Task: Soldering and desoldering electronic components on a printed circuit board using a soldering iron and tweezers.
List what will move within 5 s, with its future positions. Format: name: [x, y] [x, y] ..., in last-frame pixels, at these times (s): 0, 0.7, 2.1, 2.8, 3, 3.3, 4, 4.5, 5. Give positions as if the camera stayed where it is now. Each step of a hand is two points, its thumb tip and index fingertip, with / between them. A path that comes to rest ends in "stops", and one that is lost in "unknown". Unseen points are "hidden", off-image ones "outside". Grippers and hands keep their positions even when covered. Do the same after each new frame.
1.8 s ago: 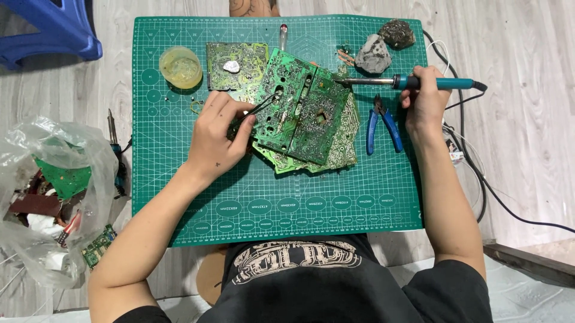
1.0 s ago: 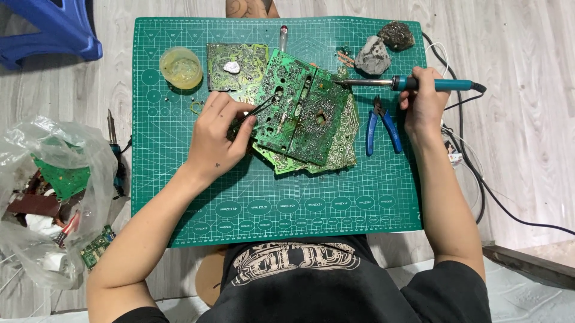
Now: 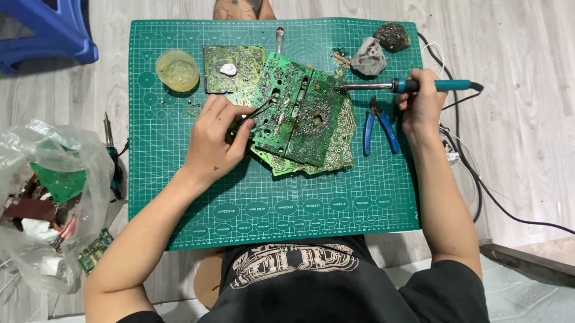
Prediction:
teal and black soldering iron: [404, 86] [404, 85] [395, 85] [394, 82] [394, 81] [394, 82] [392, 82] [392, 81] [388, 84]
right hand: [417, 69]/[415, 83] [411, 66]/[415, 83] [406, 67]/[406, 80] [413, 66]/[402, 76] [414, 66]/[402, 76] [412, 66]/[403, 76] [411, 68]/[401, 77] [410, 67]/[401, 76] [403, 70]/[397, 81]

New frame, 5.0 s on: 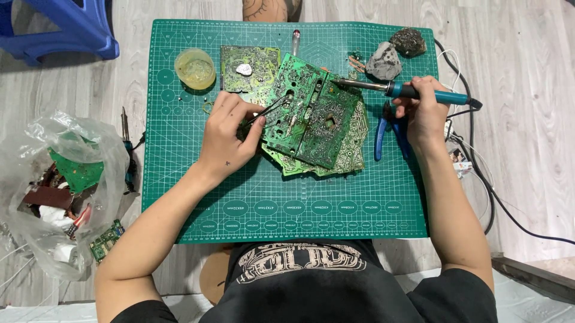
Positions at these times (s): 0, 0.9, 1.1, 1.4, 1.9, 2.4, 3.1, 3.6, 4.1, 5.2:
teal and black soldering iron: [401, 91] [397, 92] [397, 92] [398, 91] [398, 90] [402, 90] [397, 93] [393, 94] [376, 106] [374, 107]
right hand: [417, 77]/[410, 88] [414, 78]/[407, 90] [415, 78]/[408, 88] [416, 77]/[410, 88] [416, 77]/[409, 87] [419, 77]/[413, 88] [415, 78]/[408, 88] [413, 81]/[401, 88] [400, 95]/[379, 96] [398, 96]/[379, 96]

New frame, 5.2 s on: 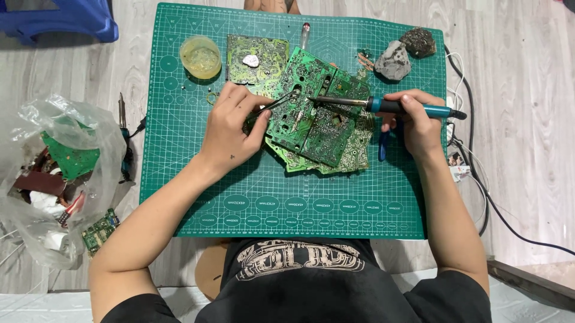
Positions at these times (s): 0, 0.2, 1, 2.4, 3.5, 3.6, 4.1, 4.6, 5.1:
teal and black soldering iron: [381, 106] [381, 106] [374, 114] [393, 98] [394, 88] [389, 93] [390, 96] [386, 91] [382, 89]
black curved tweezers: [268, 107] [265, 103] [265, 105] [259, 91] [231, 68] [238, 74] [223, 65] [226, 75] [235, 90]
left hand: [267, 109]/[271, 104] [263, 105]/[268, 101] [265, 108]/[269, 104] [254, 96]/[260, 98] [230, 77]/[240, 80] [238, 79]/[244, 81] [216, 68]/[225, 66] [229, 75]/[230, 75] [240, 85]/[242, 91]
right hand: [407, 96]/[386, 95] [407, 97]/[386, 94] [397, 104]/[379, 104] [407, 76]/[402, 88] [408, 70]/[403, 86] [404, 73]/[400, 86] [404, 74]/[402, 88] [393, 72]/[395, 87] [388, 71]/[395, 83]

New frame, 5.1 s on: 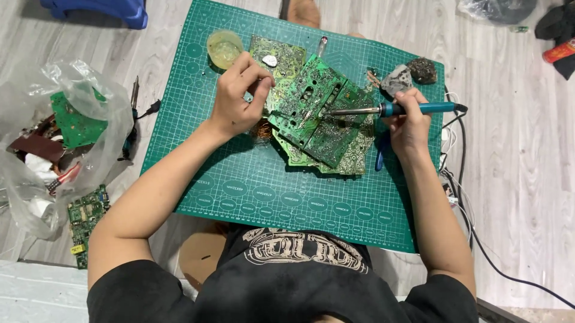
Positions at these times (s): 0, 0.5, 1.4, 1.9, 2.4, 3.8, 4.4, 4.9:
teal and black soldering iron: [393, 109] [387, 111] [391, 115] [398, 113] [405, 109] stops
black curved tweezers: [265, 83] [288, 100] [295, 106] [296, 105] [300, 109] [302, 112] stops
left hand: [271, 79]/[271, 85] [290, 96]/[288, 94] [288, 100]/[294, 103] [292, 99]/[298, 105] [298, 104]/[299, 105] [300, 107]/[300, 110] stops
right hand: [400, 94]/[405, 105] [394, 94]/[400, 108] [399, 96]/[403, 109] [407, 93]/[410, 109] [418, 88]/[419, 106] stops

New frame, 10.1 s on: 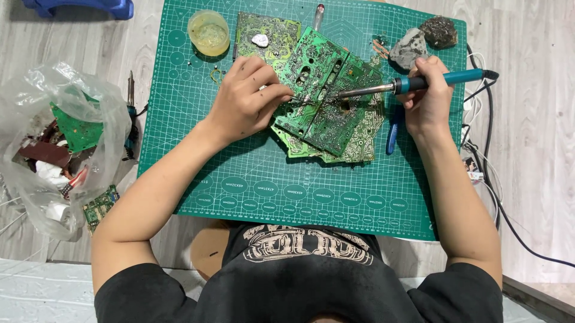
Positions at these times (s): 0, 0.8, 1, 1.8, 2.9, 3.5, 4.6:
teal and black soldering iron: [409, 84] [390, 90] [394, 89] [383, 100] [405, 98] [417, 95] [419, 95]
black curved tweezers: [289, 96] [282, 81] [280, 79] [277, 82] [290, 100] stops
left hand: [290, 91]/[286, 92] [278, 76]/[279, 79] [278, 76]/[279, 78] [276, 75]/[276, 78] [289, 94]/[291, 95] stops
right hand: [423, 60]/[424, 75] [399, 72]/[408, 85] [401, 71]/[412, 85] [398, 78]/[400, 90] [430, 65]/[421, 83] [438, 61]/[430, 73] [437, 64]/[431, 75]

